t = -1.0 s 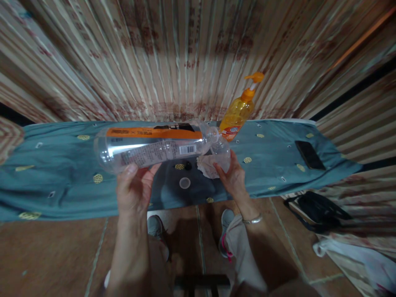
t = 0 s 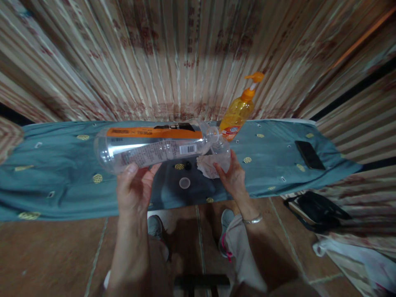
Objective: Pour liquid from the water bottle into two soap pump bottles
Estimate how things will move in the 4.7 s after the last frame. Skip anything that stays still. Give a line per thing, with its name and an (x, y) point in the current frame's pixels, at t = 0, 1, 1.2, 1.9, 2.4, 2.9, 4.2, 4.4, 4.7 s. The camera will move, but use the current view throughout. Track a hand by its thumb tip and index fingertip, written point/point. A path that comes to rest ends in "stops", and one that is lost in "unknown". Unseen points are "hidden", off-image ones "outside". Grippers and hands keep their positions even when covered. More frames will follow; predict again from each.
left hand: (139, 161)/(136, 152) (139, 161)/(137, 155) (139, 161)/(137, 156) (139, 161)/(130, 145) (138, 161)/(129, 144) (138, 161)/(130, 144) (140, 161)/(126, 140) (139, 160)/(127, 141) (139, 160)/(129, 142)

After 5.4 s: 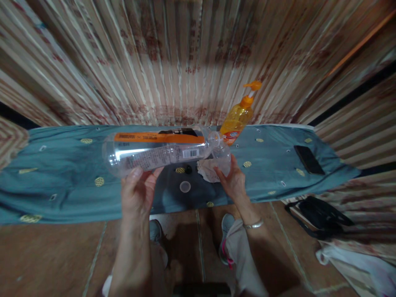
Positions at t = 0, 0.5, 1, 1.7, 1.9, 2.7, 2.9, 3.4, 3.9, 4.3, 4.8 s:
left hand: (145, 164)/(132, 144) (144, 164)/(133, 146) (144, 164)/(133, 146) (144, 165)/(131, 146) (144, 165)/(131, 144) (144, 165)/(134, 148) (144, 164)/(133, 146) (145, 165)/(134, 147) (145, 165)/(137, 151) stops

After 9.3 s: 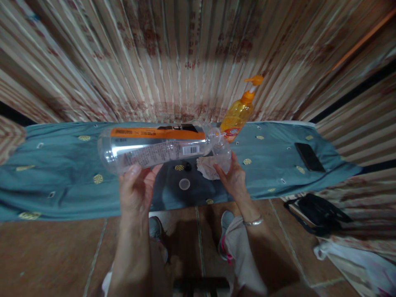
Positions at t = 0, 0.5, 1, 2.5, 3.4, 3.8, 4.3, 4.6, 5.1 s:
left hand: (142, 162)/(136, 147) (141, 162)/(134, 146) (142, 162)/(131, 145) (144, 160)/(145, 157) (140, 160)/(139, 155) (138, 162)/(137, 157) (136, 163)/(134, 154) (133, 164)/(131, 153) (132, 164)/(130, 159)

